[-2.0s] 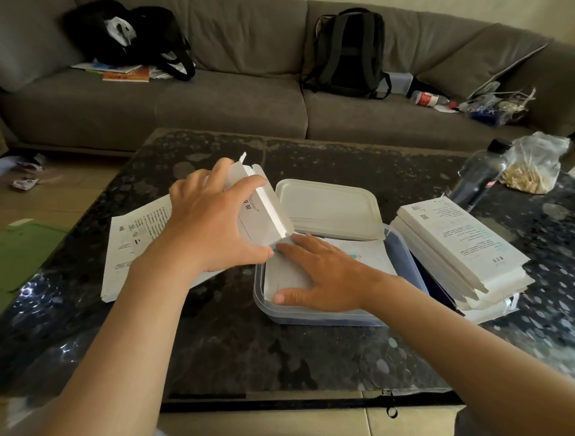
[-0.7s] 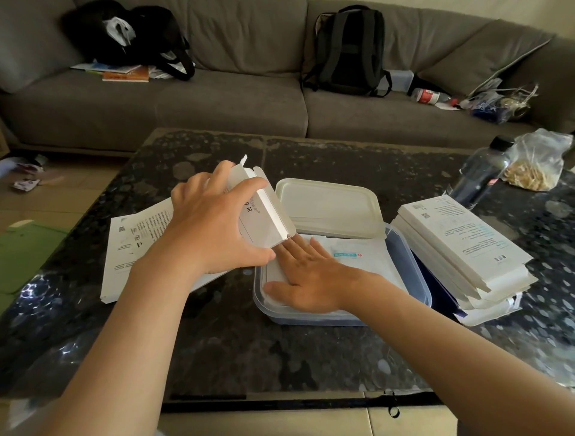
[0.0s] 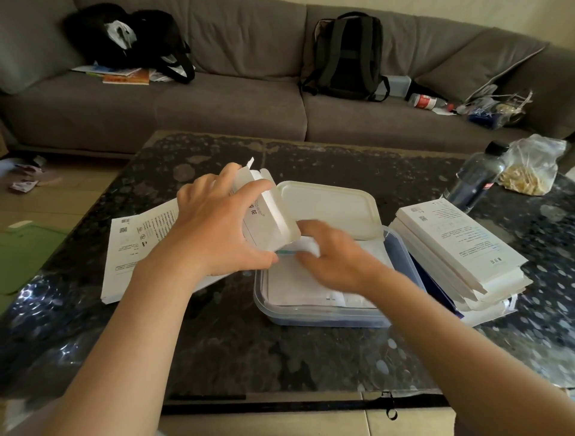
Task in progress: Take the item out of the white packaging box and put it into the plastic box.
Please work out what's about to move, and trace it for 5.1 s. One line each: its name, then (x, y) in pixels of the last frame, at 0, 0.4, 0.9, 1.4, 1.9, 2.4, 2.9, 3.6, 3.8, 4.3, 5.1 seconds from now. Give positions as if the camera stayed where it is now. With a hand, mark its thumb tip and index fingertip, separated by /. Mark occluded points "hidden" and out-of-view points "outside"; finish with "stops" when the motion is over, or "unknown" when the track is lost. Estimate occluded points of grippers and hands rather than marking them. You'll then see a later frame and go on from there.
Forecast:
white cardboard packaging box: (223, 225) (246, 232) (259, 234) (335, 209) (469, 224) (464, 228) stops
white cardboard packaging box: (128, 256) (128, 256) (128, 256) (128, 256) (128, 256) (128, 256) (128, 256) (128, 256) (128, 256) (144, 246) (197, 217)
left hand: (281, 259)/(273, 179) (308, 276)/(302, 167) (321, 286)/(325, 176) (365, 277)/(342, 172) (367, 289)/(365, 261) (378, 321)/(364, 263) (336, 279)/(334, 248) (336, 277)/(332, 246) (313, 241)/(309, 219) (193, 265)/(133, 238) (227, 200)/(189, 210)
right hand: (293, 249)/(283, 226) (304, 222)/(312, 218) (298, 222)/(300, 211) (383, 203)/(379, 195) (509, 250)/(523, 248) (497, 237)/(486, 218) (337, 290)/(341, 247) (339, 288)/(341, 246) (328, 257)/(326, 229) (226, 246)/(228, 229) (195, 253)/(215, 204)

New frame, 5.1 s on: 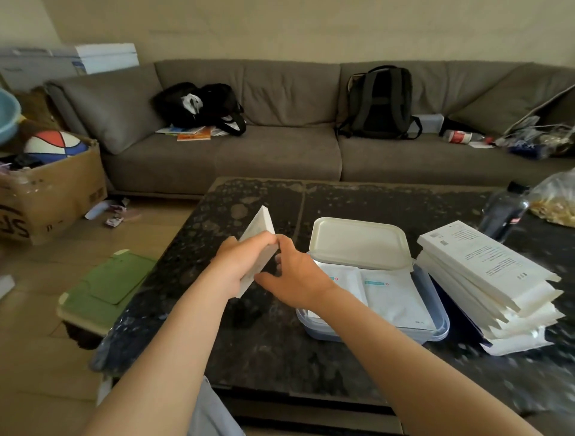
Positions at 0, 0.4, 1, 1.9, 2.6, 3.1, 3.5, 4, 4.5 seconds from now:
white cardboard packaging box: (256, 247) (293, 231) (323, 270) (323, 267) (322, 268) stops
left hand: (278, 235)/(248, 242) (321, 222)/(294, 215) (356, 317)/(353, 228) (367, 316)/(350, 234) (370, 313)/(344, 232) (360, 293)/(345, 231) (361, 290)/(346, 230) (361, 290)/(342, 230) (360, 283)/(342, 229)
right hand: (255, 274)/(269, 238) (300, 236)/(312, 224) (360, 268)/(346, 258) (348, 267)/(366, 243) (366, 254)/(372, 236) (364, 260)/(361, 272) (358, 264)/(358, 269) (354, 261)/(357, 262) (357, 260)/(358, 268)

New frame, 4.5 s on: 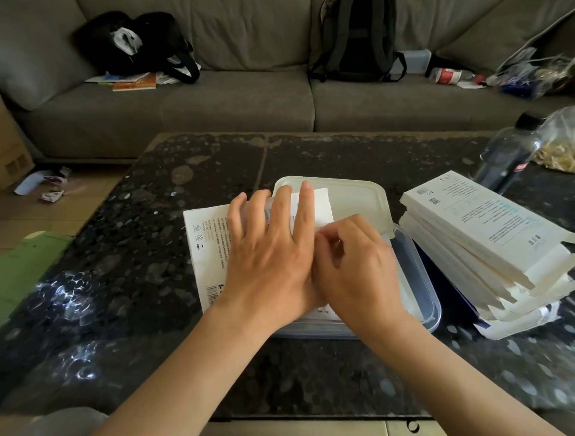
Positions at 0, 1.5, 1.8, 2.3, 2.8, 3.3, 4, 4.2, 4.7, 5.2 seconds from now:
white cardboard packaging box: (262, 252) (267, 234) (267, 235) (269, 237) (265, 230) (265, 231) (271, 238) (272, 238) (268, 237) (262, 235)
left hand: (322, 265)/(296, 190) (322, 293)/(296, 186) (321, 297)/(298, 189) (322, 299)/(302, 193) (307, 290)/(287, 177) (313, 292)/(290, 180) (321, 298)/(302, 194) (321, 299)/(303, 195) (318, 298)/(300, 195) (316, 292)/(294, 193)
right hand: (318, 233)/(319, 244) (330, 242)/(321, 221) (326, 254)/(318, 223) (329, 260)/(314, 222) (328, 239)/(318, 201) (299, 236)/(313, 215) (315, 235)/(330, 231) (318, 234)/(326, 234) (325, 234)/(324, 233) (318, 240)/(297, 237)

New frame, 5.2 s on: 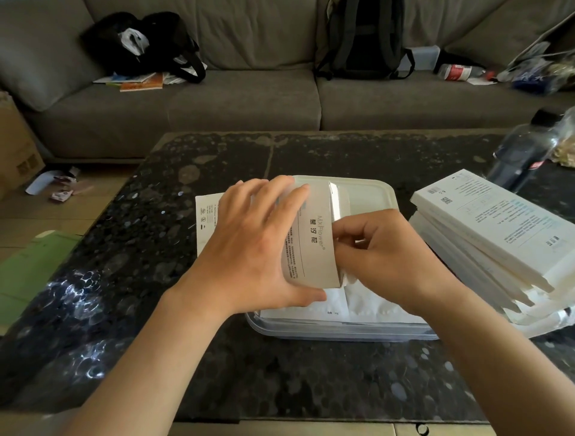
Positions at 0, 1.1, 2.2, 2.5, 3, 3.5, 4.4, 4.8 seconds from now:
white cardboard packaging box: (270, 236) (247, 224) (209, 223) (215, 224) (234, 232) (230, 229) (232, 234) (228, 231)
white sachet with teal label: hidden (298, 213) (359, 273) (351, 291) (359, 292) (362, 297) stops
left hand: (326, 293)/(302, 192) (307, 277)/(280, 177) (269, 255)/(228, 164) (275, 256)/(237, 164) (290, 270)/(256, 175) (286, 266)/(250, 170) (287, 271)/(253, 172) (284, 271)/(249, 171)
right hand: (328, 241)/(306, 237) (327, 221)/(338, 179) (365, 222)/(369, 223) (333, 259)/(331, 225) (332, 287)/(343, 242) (320, 274)/(336, 235) (267, 309)/(287, 243) (269, 297)/(294, 235)

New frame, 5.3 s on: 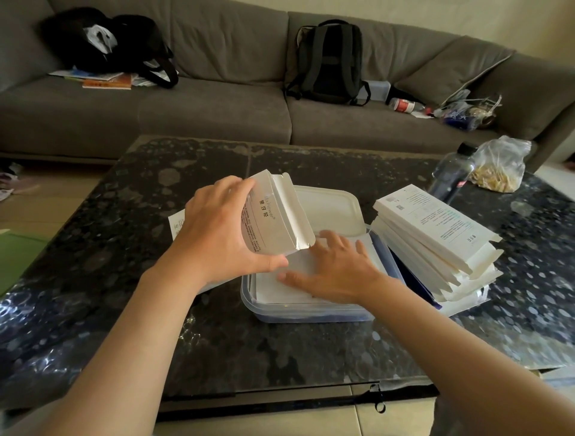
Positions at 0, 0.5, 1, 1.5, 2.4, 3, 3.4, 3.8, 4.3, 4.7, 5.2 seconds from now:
white cardboard packaging box: (239, 227) (246, 231) (248, 232) (231, 226) (197, 212) (187, 207) (192, 207) (195, 210) (201, 214) (205, 216) (210, 216)
white sachet with teal label: hidden hidden hidden (303, 208) (297, 228) (296, 260) (283, 265) (282, 266) (286, 271) stops
left hand: (289, 261)/(257, 180) (301, 270)/(276, 187) (303, 271)/(280, 190) (287, 262)/(259, 183) (255, 235)/(215, 162) (247, 227)/(201, 154) (254, 229)/(206, 156) (254, 230)/(208, 157) (258, 236)/(213, 163) (262, 238)/(219, 165) (266, 240)/(227, 166)
right hand: (278, 268)/(300, 231) (289, 222)/(304, 216) (294, 222)/(292, 218) (318, 193)/(322, 198) (336, 210)/(328, 216) (295, 232)/(301, 230) (259, 295)/(252, 247) (258, 292)/(256, 243) (258, 294)/(254, 248) (259, 297)/(254, 247) (302, 247)/(313, 223)

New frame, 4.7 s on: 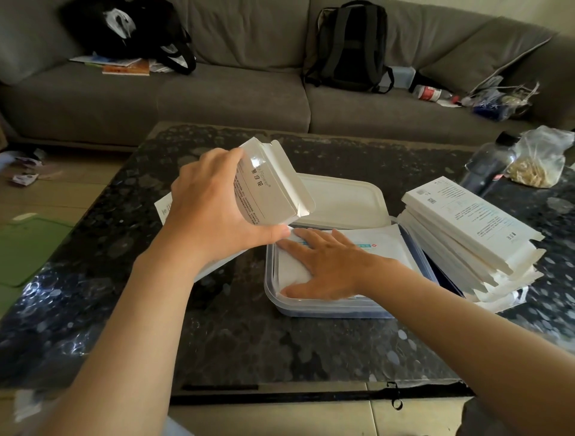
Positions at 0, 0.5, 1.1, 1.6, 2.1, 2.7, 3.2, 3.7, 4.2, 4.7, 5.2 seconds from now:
white cardboard packaging box: (231, 205) (236, 205) (251, 211) (246, 209) (249, 212) (259, 214) (260, 214) (263, 215) (267, 218) (262, 217) (240, 211)
left hand: (291, 229)/(246, 152) (295, 232)/(253, 152) (308, 243)/(268, 160) (303, 238)/(264, 158) (305, 243)/(266, 160) (315, 249)/(278, 161) (319, 251)/(281, 161) (319, 251)/(284, 163) (322, 266)/(301, 171) (319, 261)/(297, 175) (301, 245)/(267, 163)
right hand: (282, 290)/(277, 238) (328, 240)/(338, 215) (324, 270)/(348, 230) (301, 279)/(315, 224) (296, 285)/(315, 222) (294, 278)/(338, 221) (304, 269)/(354, 219) (310, 268)/(357, 237) (311, 211)/(325, 208) (312, 212)/(313, 211) (388, 172)/(393, 148)

